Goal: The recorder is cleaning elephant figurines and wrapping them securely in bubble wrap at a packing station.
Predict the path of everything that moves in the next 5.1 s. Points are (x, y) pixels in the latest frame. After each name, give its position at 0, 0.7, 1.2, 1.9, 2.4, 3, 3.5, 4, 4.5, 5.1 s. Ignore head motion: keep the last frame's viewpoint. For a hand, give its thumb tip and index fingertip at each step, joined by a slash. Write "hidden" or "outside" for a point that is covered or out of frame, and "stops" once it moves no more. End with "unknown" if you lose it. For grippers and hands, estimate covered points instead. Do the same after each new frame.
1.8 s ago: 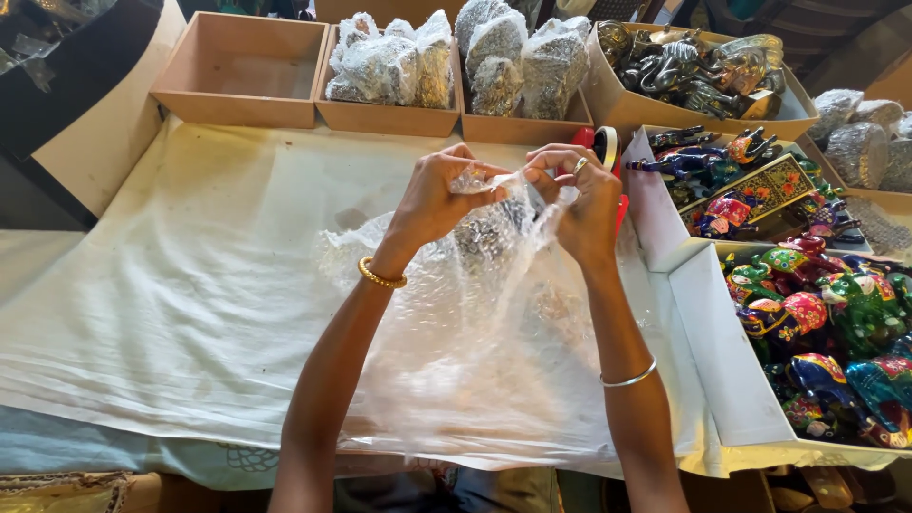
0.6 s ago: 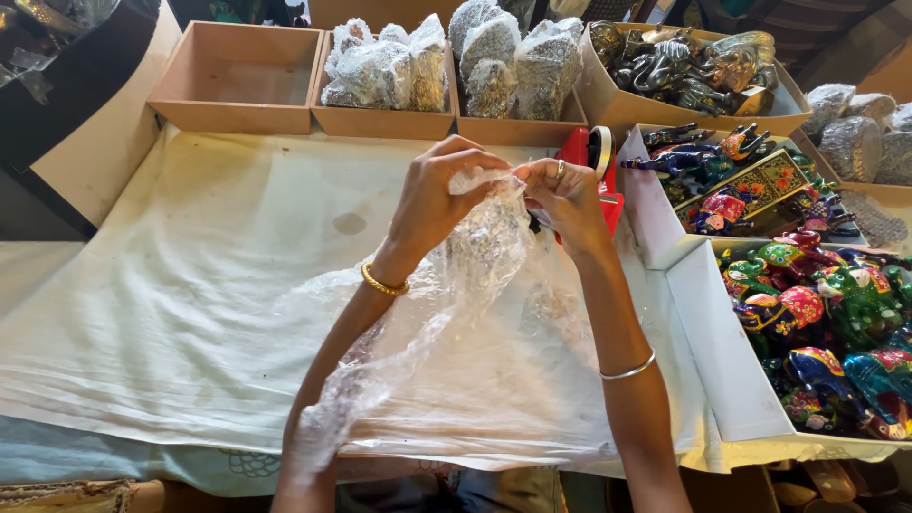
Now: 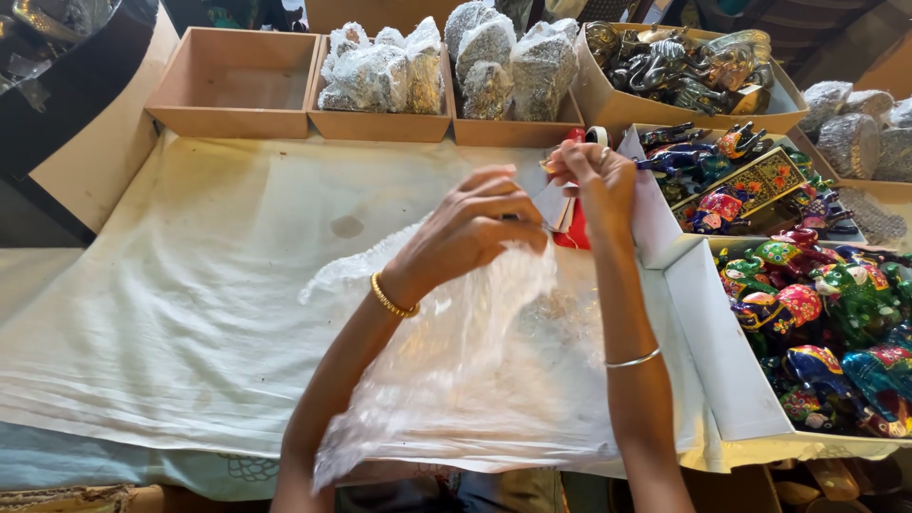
clear bubble wrap sheet: (435, 321) (404, 298) (403, 290) (402, 288) (419, 274) (400, 267) (413, 278) (408, 285) (421, 283) (427, 278)
left hand: (518, 224)/(538, 239) (482, 215)/(484, 203) (483, 217)/(482, 201) (485, 209)/(486, 195) (487, 209)/(486, 191) (487, 207)/(486, 191) (491, 208)/(489, 193) (495, 211)/(490, 196) (493, 197)/(482, 189) (503, 186)/(493, 135)
right hand: (565, 148)/(556, 161) (627, 293)/(641, 295) (649, 304)/(660, 307) (652, 324)/(640, 320) (676, 330)/(667, 321) (635, 306)/(638, 299) (608, 326)/(631, 300) (606, 261)/(630, 271) (493, 234)/(492, 209) (526, 202)/(520, 206)

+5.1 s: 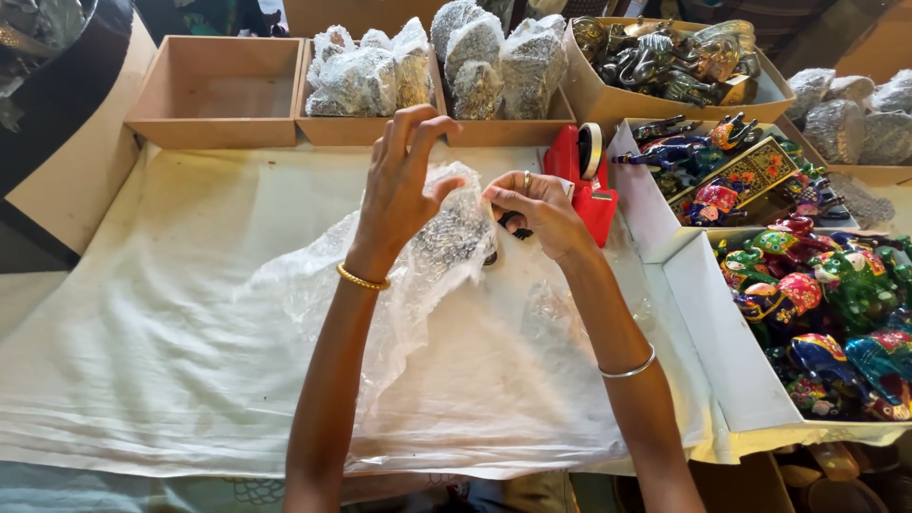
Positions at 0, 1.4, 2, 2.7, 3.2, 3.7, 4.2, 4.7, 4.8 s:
clear bubble wrap sheet: (399, 271) (417, 281) (363, 276) (363, 276) (386, 287) (387, 267) (392, 243) (285, 222) (288, 222)
clear tape strip: hidden (529, 163) (559, 246) hidden hidden hidden hidden hidden hidden
left hand: (467, 177)/(453, 126) (429, 187)/(419, 191) (380, 163)/(371, 170) (399, 169)/(399, 171) (417, 188)/(424, 189) (409, 185)/(389, 168) (411, 171)/(407, 165) (426, 176)/(428, 172) (427, 177)/(430, 171)
right hand: (495, 192)/(490, 197) (559, 162)/(560, 155) (568, 253)/(569, 245) (547, 317)/(544, 306) (459, 220)/(434, 148) (474, 186)/(483, 184) (453, 187)/(481, 160) (440, 183)/(459, 168) (449, 182)/(458, 167)

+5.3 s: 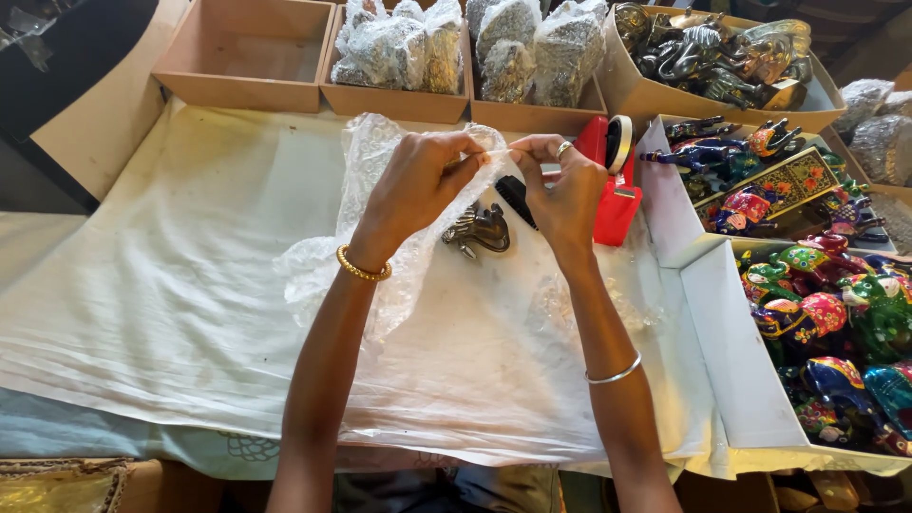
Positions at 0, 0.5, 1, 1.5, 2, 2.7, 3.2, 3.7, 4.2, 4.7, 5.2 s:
clear bubble wrap sheet: (385, 235) (356, 225) (363, 191) (389, 228) (402, 231) (396, 226) (390, 219) (400, 189) (358, 208) (332, 182) (345, 189)
crumpled clear tape piece: hidden hidden hidden hidden hidden hidden hidden hidden (554, 204) (544, 200) (530, 204)
left hand: (483, 158)/(475, 156) (487, 170)/(475, 175) (478, 160)/(465, 135) (480, 178)/(455, 151) (483, 169)/(459, 134) (469, 199)/(456, 154) (483, 167)/(472, 154) (499, 167)/(497, 155) (493, 182)/(513, 182) (483, 200)/(506, 204) (473, 193)/(501, 199)
right hand: (514, 148)/(518, 145) (523, 142)/(523, 139) (518, 149)/(520, 139) (530, 192)/(519, 175) (503, 158)/(511, 153) (520, 177)/(521, 166) (555, 178)/(514, 161) (530, 156)/(518, 178) (535, 157)/(530, 170) (539, 169)/(528, 159) (537, 190)/(507, 173)

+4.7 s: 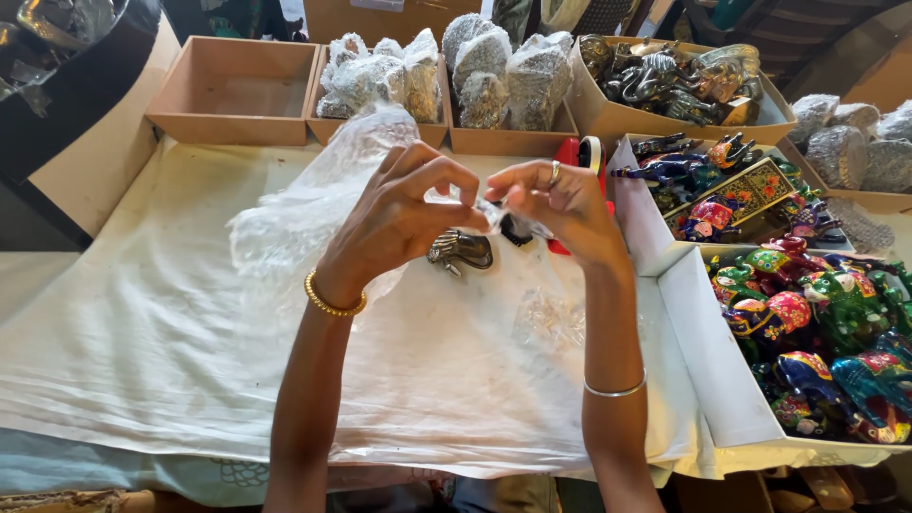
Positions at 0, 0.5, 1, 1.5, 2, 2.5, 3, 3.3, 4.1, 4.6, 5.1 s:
clear bubble wrap sheet: (321, 214) (334, 220) (334, 230) (346, 244) (397, 262) (400, 234) (376, 241) (394, 247) (420, 232) (423, 214) (417, 228)
crumpled clear tape piece: (522, 222) (509, 227) (504, 218) (491, 196) (566, 175) (585, 298) hidden hidden hidden hidden hidden
left hand: (463, 225)/(484, 227) (454, 219)/(480, 223) (461, 220)/(482, 226) (453, 231)/(475, 233) (448, 219)/(460, 205) (422, 178)/(426, 165) (435, 177)/(442, 161) (442, 182)/(460, 171) (404, 181)/(389, 152) (403, 153)/(376, 143) (455, 162)/(442, 111)
right hand: (514, 194)/(504, 185) (513, 213)/(486, 199) (493, 194)/(503, 172) (499, 169)/(520, 156) (580, 152)/(582, 145) (592, 291)/(601, 288) (573, 356)/(587, 322) (480, 271)/(518, 160) (492, 194)/(504, 191) (499, 195)/(523, 171) (509, 170)/(512, 164)

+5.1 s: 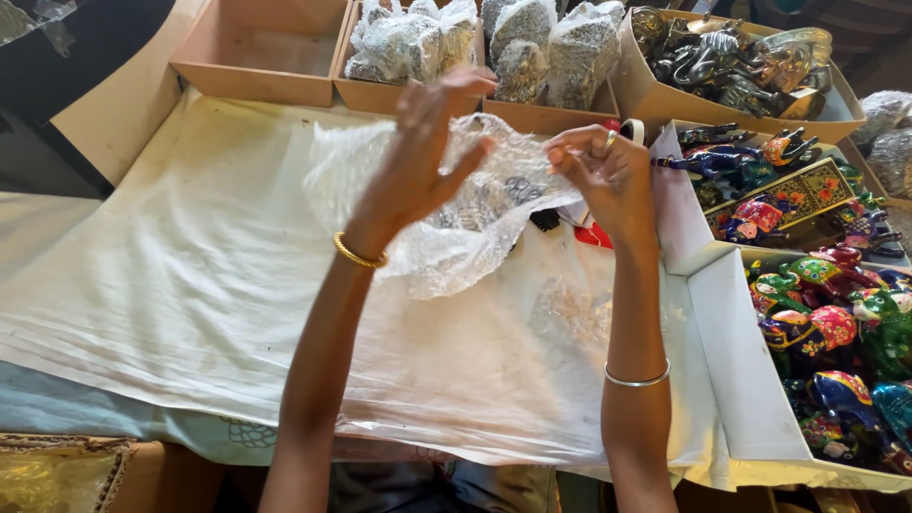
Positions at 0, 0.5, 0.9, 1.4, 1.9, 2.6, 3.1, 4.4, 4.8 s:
clear bubble wrap sheet: (449, 207) (445, 236) (452, 236) (453, 234) (462, 231) (452, 196) (459, 246) (427, 209) (441, 215)
left hand: (498, 141)/(490, 83) (514, 171)/(513, 164) (482, 152)/(503, 149) (504, 148)/(495, 129) (471, 111)/(471, 105) (349, 68)/(345, 76) (478, 131)/(439, 60) (466, 119)/(441, 117) (486, 136)/(464, 77)
right hand: (553, 152)/(556, 146) (550, 148)/(545, 154) (546, 170)/(540, 161) (535, 152)/(539, 145) (499, 233)/(495, 208) (578, 165)/(582, 163) (548, 151)/(551, 148) (513, 172)/(517, 147) (521, 170)/(518, 159)

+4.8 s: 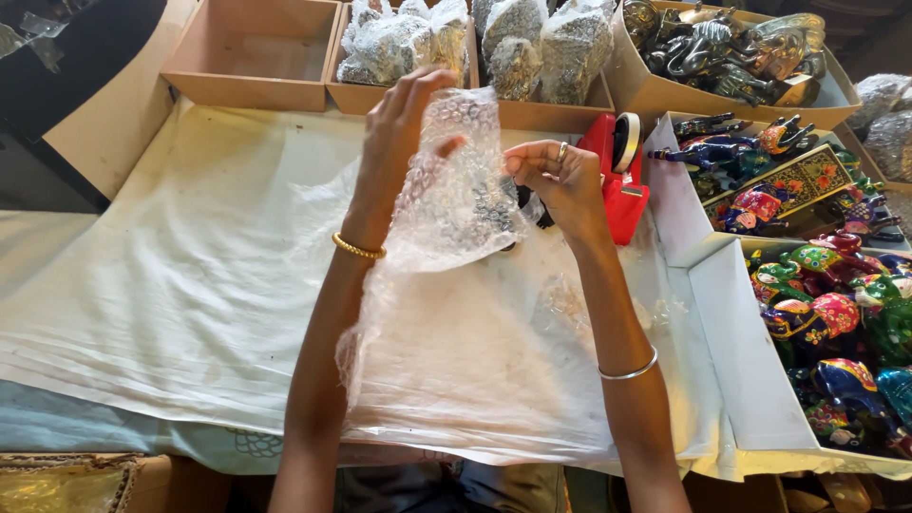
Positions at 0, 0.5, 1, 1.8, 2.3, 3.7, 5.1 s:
clear bubble wrap sheet: (435, 214) (423, 251) (427, 256) (425, 254) (411, 255) (424, 257) (424, 262)
left hand: (476, 132)/(452, 74) (493, 156)/(497, 147) (486, 178)/(505, 174) (494, 136)/(490, 109) (516, 183)/(506, 123) (489, 135)/(467, 110) (517, 169)/(508, 170)
right hand: (513, 165)/(510, 154) (516, 169)/(516, 164) (525, 162)/(519, 165) (520, 180)/(521, 166) (535, 156)/(523, 163) (501, 180)/(525, 129) (532, 202)/(543, 193)

